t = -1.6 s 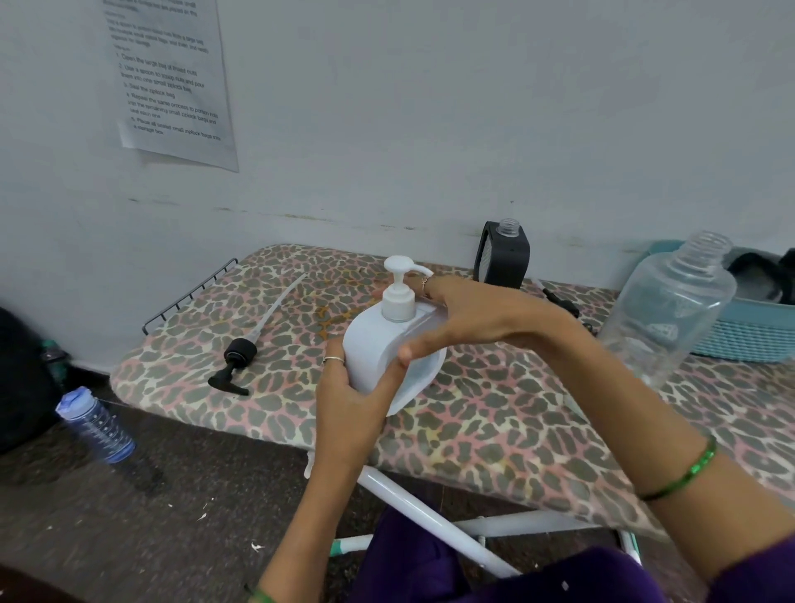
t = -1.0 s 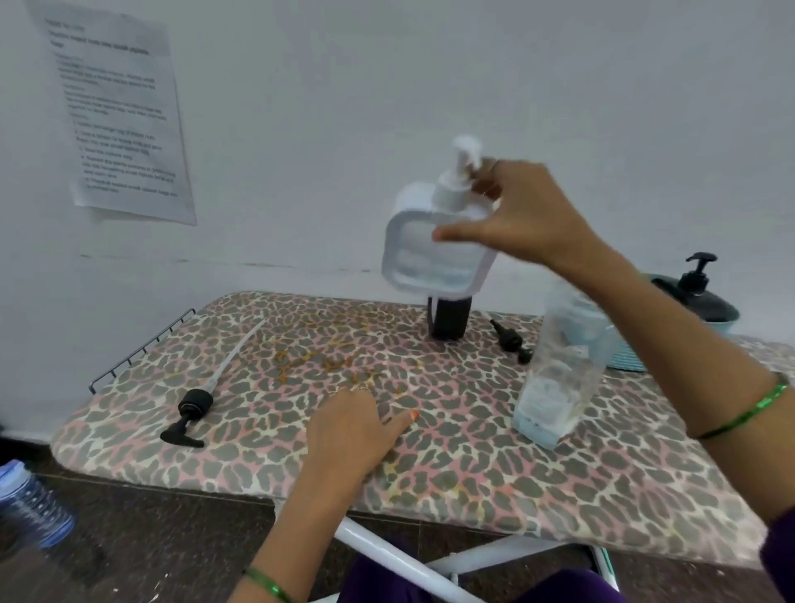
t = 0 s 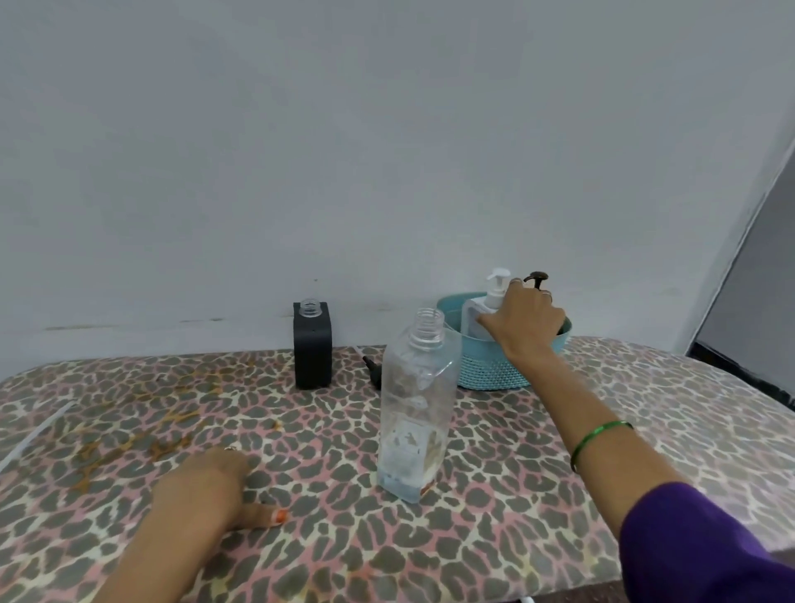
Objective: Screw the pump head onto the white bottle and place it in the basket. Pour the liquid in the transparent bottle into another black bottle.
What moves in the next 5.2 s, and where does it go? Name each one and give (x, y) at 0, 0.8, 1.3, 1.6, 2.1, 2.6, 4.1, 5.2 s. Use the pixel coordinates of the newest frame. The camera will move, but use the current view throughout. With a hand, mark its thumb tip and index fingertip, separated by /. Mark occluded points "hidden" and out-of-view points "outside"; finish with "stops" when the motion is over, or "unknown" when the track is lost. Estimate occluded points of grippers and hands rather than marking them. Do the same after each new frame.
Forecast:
large transparent bottle: (417, 408) (417, 408) (417, 408) (416, 406) (418, 407) (419, 404) (372, 359) (364, 345)
black square bottle with clear window: (312, 346) (312, 346) (312, 346) (312, 346) (312, 346) (305, 351) (250, 448) (248, 447)
left hand: (286, 507)/(255, 456) (288, 510)/(253, 467) (285, 513)/(242, 476) (288, 512)/(239, 479) (357, 362)/(287, 320) (317, 361)/(294, 346) (252, 461)/(223, 418) (252, 458)/(224, 416)
right hand: (481, 309)/(514, 297) (497, 315)/(526, 293) (464, 343)/(479, 313) (362, 483)/(437, 362) (367, 464)/(441, 368) (373, 463)/(436, 370) (370, 403)/(386, 314) (386, 368)/(366, 301)

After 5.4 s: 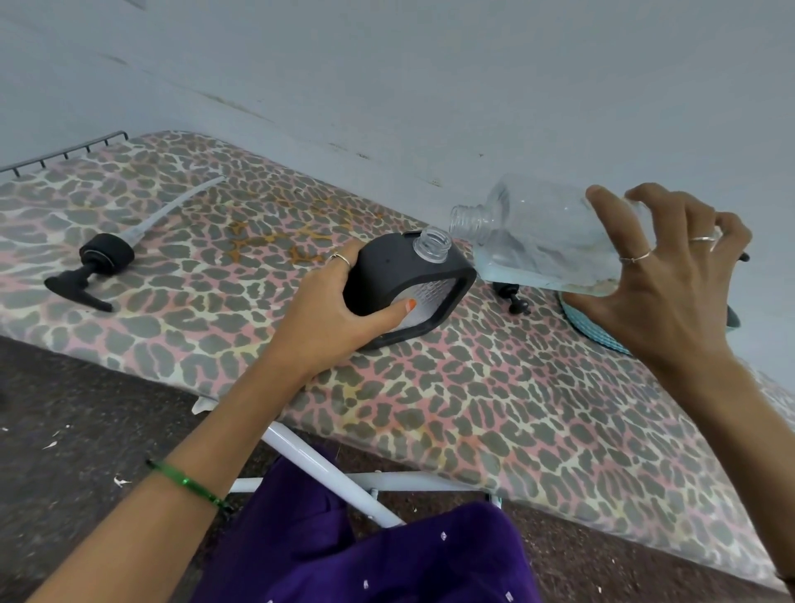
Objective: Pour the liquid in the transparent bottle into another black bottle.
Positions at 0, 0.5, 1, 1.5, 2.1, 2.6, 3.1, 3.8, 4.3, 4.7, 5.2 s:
large transparent bottle: (562, 239) (565, 232) (568, 229) (567, 223) (579, 223) (590, 220) (596, 215) (602, 212) (597, 211) (591, 212) (591, 209)
right hand: (562, 275)/(602, 187) (567, 267)/(601, 180) (580, 259)/(605, 178) (580, 254)/(603, 170) (592, 253)/(609, 170) (603, 251)/(624, 164) (608, 250)/(630, 158) (606, 249)/(637, 154) (601, 246)/(630, 151) (608, 243)/(623, 153) (595, 241)/(623, 148)

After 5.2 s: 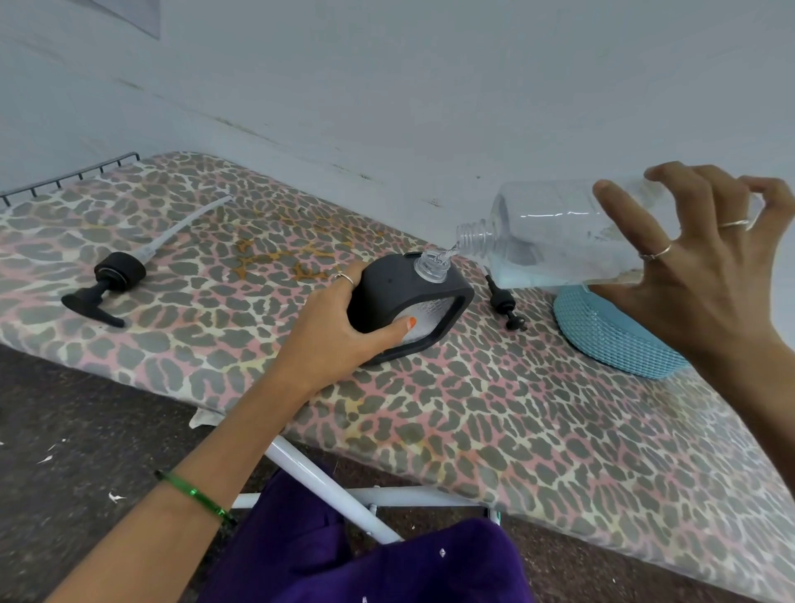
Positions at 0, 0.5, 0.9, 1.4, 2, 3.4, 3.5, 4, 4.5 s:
large transparent bottle: (581, 233) (582, 229) (584, 225) (584, 224) (581, 211) (580, 195) (578, 193) (581, 186) (570, 178)
right hand: (586, 262)/(610, 178) (598, 257)/(608, 176) (599, 246)/(610, 170) (592, 241)/(606, 168) (594, 218)/(597, 154) (593, 198)/(578, 140) (592, 197)/(574, 140) (596, 189)/(570, 133) (589, 175)/(550, 133)

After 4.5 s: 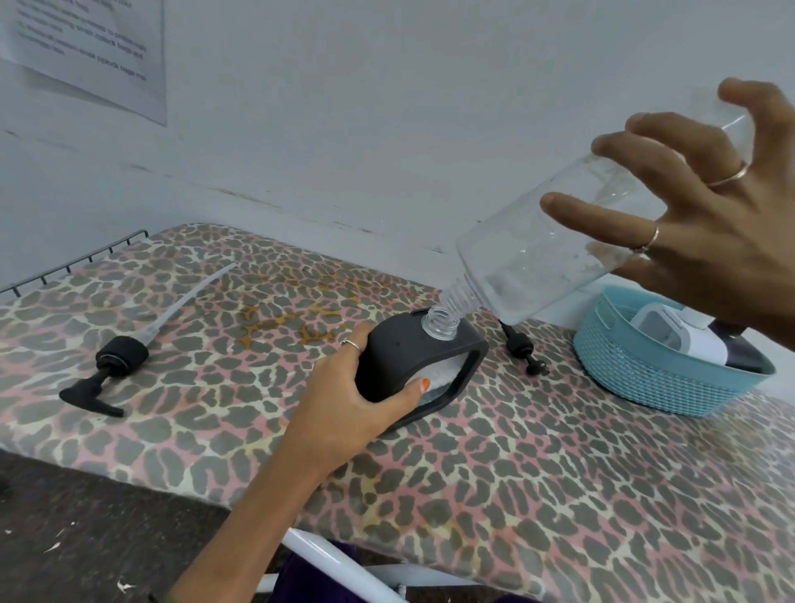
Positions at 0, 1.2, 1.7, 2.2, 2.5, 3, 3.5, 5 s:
large transparent bottle: (576, 224) (551, 178) (535, 195) hidden hidden hidden hidden (517, 188)
right hand: (596, 218)/(550, 183) (631, 137)/(506, 156) (621, 156)/(500, 180) unknown

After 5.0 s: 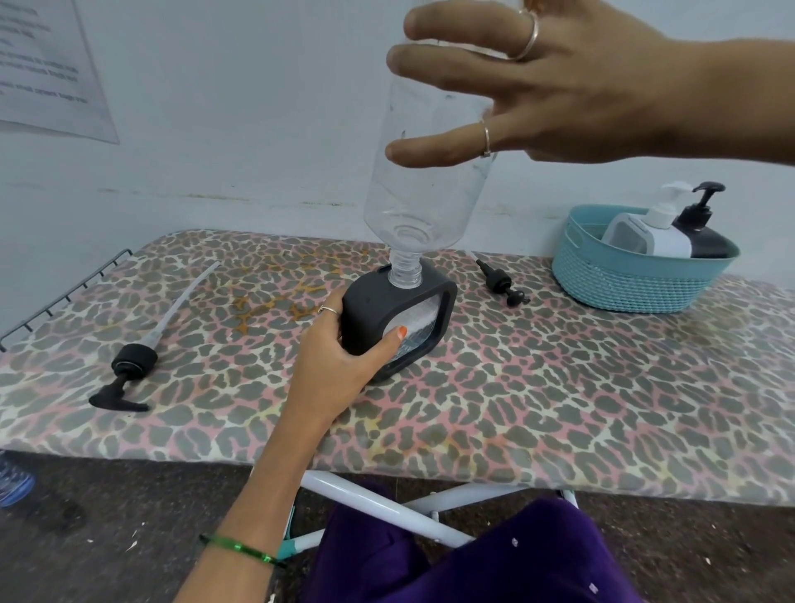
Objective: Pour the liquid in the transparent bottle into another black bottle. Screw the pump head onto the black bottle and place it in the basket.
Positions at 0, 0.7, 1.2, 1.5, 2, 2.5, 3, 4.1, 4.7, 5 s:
large transparent bottle: (437, 131) (442, 129) (448, 119) (446, 115) (451, 119) (483, 119) (547, 238) (646, 272) stops
black pump head with short tube: (498, 282) (498, 282) (498, 282) (498, 282) (498, 282) (498, 282) (498, 282) (498, 282) (491, 258) (492, 187)
right hand: (496, 90)/(409, 127) (514, 74)/(415, 133) (509, 63)/(424, 117) (512, 52)/(415, 117) (525, 41)/(415, 110) (551, 73)/(446, 102) (529, 300)/(584, 208) (490, 296)/(491, 254) (494, 275)/(476, 264) (474, 230)/(482, 165)

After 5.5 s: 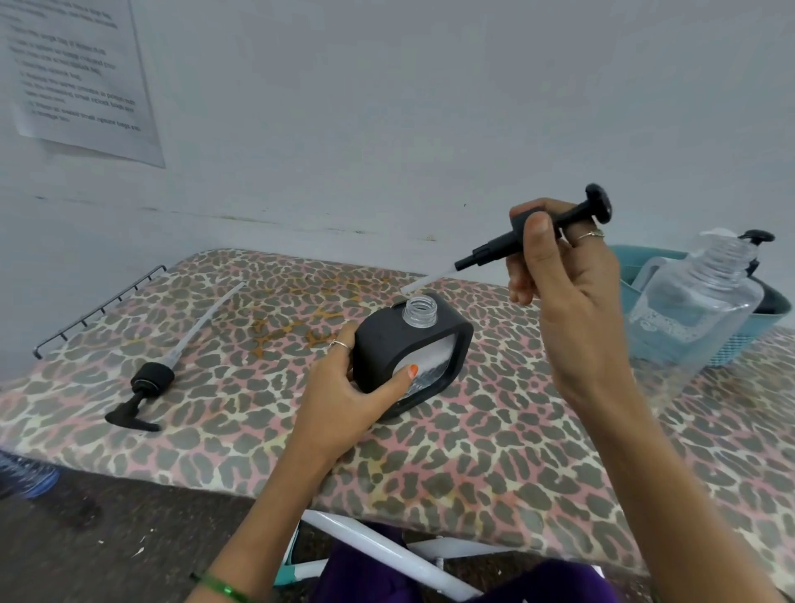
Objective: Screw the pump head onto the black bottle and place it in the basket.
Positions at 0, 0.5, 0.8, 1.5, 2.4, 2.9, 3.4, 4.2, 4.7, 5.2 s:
black pump head with short tube: (528, 231) (517, 232) (517, 232) (425, 287) (422, 295) stops
right hand: (534, 209)/(507, 218) (507, 212)/(496, 231) (506, 211)/(498, 236) (399, 293)/(421, 305) (406, 305)/(432, 294) (431, 301)/(413, 277) (429, 305)/(416, 269) (425, 314)/(427, 300) (437, 309)/(416, 280) (424, 304)/(418, 268)

